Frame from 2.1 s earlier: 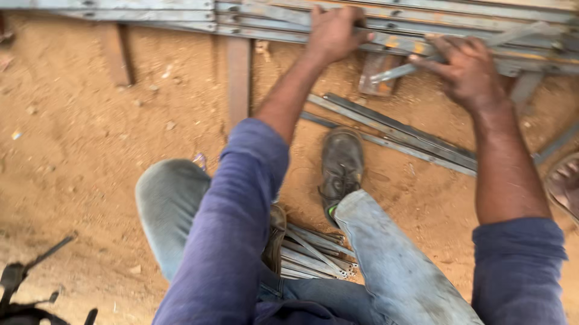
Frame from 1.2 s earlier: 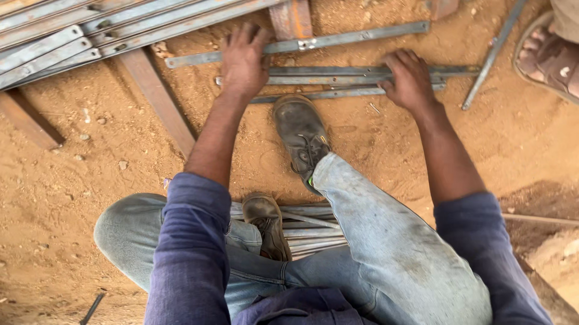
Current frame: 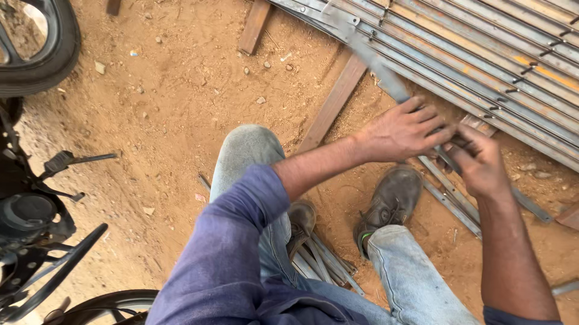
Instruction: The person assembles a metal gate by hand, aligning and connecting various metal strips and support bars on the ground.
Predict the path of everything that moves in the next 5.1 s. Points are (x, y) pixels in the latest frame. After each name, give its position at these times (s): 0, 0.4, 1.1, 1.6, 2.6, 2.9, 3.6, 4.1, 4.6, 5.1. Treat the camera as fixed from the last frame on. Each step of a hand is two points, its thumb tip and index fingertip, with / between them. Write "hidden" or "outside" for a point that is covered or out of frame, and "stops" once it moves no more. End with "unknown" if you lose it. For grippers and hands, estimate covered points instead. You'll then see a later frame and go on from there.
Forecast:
riveted metal strip pair with orange mark and bent tip: (516, 194) (516, 194) (516, 194) (516, 194) (494, 154) (531, 151) (574, 129) (574, 116) outside (554, 159)
riveted long and short gray metal strip pair: (396, 90) (364, 110) (459, 97) (402, 160) (404, 168) (404, 166) (404, 166) (404, 166) (404, 166) (394, 166)
left hand: (430, 147)/(456, 125) (422, 135)/(415, 117) (456, 110)/(455, 110) (400, 136)/(399, 138) (396, 147)/(379, 140) (471, 124)/(470, 109) (470, 104)/(467, 89) (464, 99)/(464, 85) (454, 92)/(461, 77) (350, 145)/(366, 135)
right hand: (446, 144)/(440, 135) (456, 184)/(479, 171) (447, 153)/(451, 152) (422, 181)/(424, 180) (486, 172)/(490, 156) (520, 156)/(523, 139) (522, 150)/(507, 145) (512, 147)/(502, 142) (511, 155)/(511, 137) (447, 202)/(452, 193)

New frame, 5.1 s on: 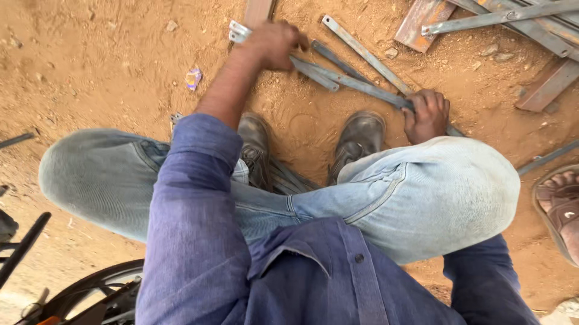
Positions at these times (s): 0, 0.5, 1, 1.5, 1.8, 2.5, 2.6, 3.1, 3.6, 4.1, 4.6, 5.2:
riveted long and short gray metal strip pair: (339, 79) (386, 29) (402, 21) (399, 8) (398, 7) outside outside outside (440, 3) outside outside outside
left hand: (288, 65)/(304, 48) (349, 33)/outside (368, 7)/(362, 20) (343, 14)/outside (344, 16)/outside outside outside outside outside outside outside outside
right hand: (404, 111)/(408, 99) (489, 54)/(493, 41) (507, 39)/(519, 28) (508, 34)/(523, 20) (507, 33)/(522, 20) (510, 26)/(517, 13) (527, 11)/outside (497, 15)/outside (463, 20)/(467, 7) (477, 1)/outside outside outside

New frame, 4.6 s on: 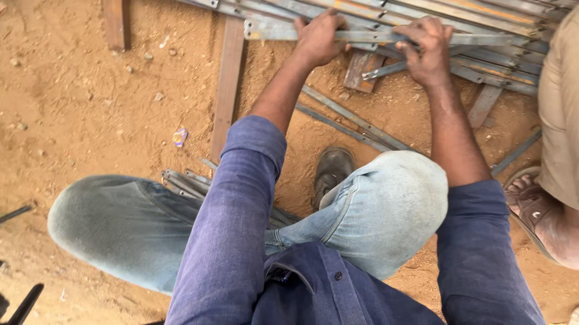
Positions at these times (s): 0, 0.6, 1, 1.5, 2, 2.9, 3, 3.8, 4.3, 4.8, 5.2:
riveted metal strip pair with orange mark and bent tip: (380, 29) (380, 29) (380, 29) (398, 46) (396, 42) (405, 43) (407, 42) (400, 41) stops
riveted long and short gray metal strip pair: (373, 37) (374, 35) (377, 35) (374, 35) (375, 32) (373, 32) (376, 31) (376, 31) (377, 32) (377, 29) (380, 28)
left hand: (345, 47)/(345, 28) (347, 47)/(343, 38) (337, 46)/(340, 20) (355, 50)/(352, 56) (356, 55)/(351, 57) (370, 49)/(375, 47) (371, 50)/(376, 48) (363, 56)/(368, 45) (365, 58)/(369, 48) (362, 54)/(357, 59) (365, 47)/(358, 53)
right hand: (396, 42)/(393, 35) (395, 44)/(391, 34) (405, 40)/(405, 26) (391, 62)/(391, 61) (395, 55)/(396, 57) (397, 47)/(398, 49) (396, 47)/(399, 46) (392, 47)/(396, 44) (391, 50)/(395, 46) stops

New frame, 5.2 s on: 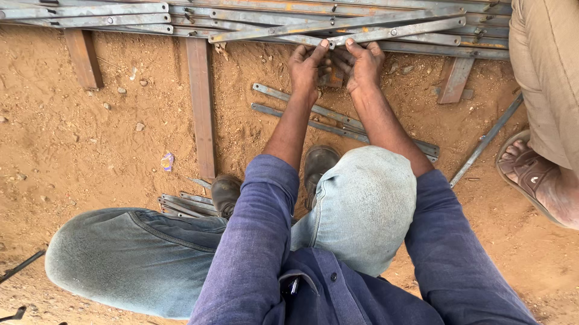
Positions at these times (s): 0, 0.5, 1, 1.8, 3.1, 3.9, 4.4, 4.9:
riveted metal strip pair with orange mark and bent tip: (360, 30) (360, 28) (339, 26) (337, 30) (344, 22) (324, 68) (293, 87) (288, 83)
riveted long and short gray metal strip pair: (332, 23) (335, 15) (330, 44) (278, 105) (298, 106) stops
left hand: (324, 45)/(319, 51) (328, 36)/(325, 38) (282, 69)/(283, 63) (261, 119)/(259, 121) (323, 28)/(314, 16) (291, 63)/(284, 59) (260, 80)/(254, 54) (276, 76)/(277, 69)
right hand: (350, 40)/(355, 40) (350, 40)/(354, 38) (351, 41)/(357, 37) (354, 46)/(353, 39) (368, 38)/(359, 27) (335, 104)/(312, 105) (313, 123)/(308, 89) (313, 108)/(305, 93)

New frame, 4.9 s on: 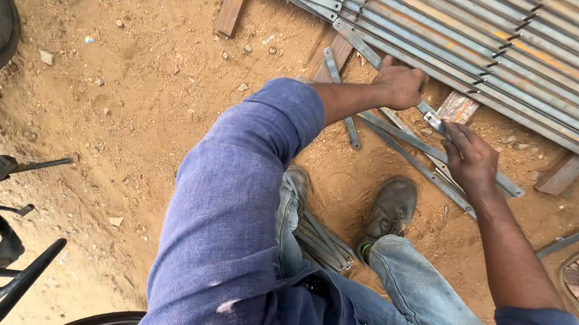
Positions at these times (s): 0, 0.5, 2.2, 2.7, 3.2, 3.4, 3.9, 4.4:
riveted metal strip pair with orange mark and bent tip: (423, 108) (438, 105) (490, 83) (487, 83) (482, 89) (480, 90) (490, 107) (490, 107)
left hand: (418, 98)/(418, 93) (422, 91)/(421, 91) (463, 72)/(451, 68) (475, 76)/(474, 67) (450, 67)/(476, 59) (443, 67)/(467, 60) unknown
right hand: (442, 141)/(446, 124) (462, 142)/(447, 133) (525, 127)/(511, 110) unknown

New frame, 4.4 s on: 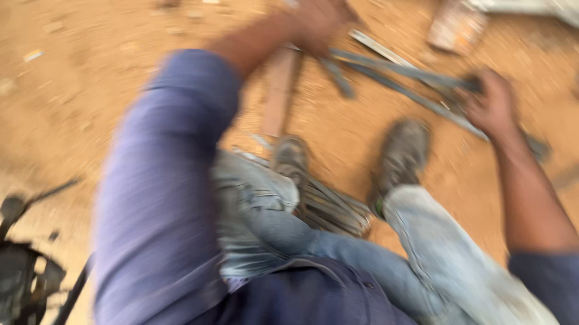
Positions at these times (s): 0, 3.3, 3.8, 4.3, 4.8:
riveted metal strip pair with orange mark and bent tip: (507, 5) hidden hidden hidden outside
riveted long and short gray metal strip pair: (389, 67) outside outside outside outside
left hand: (323, 75)/(356, 33) outside outside outside outside/(456, 2)

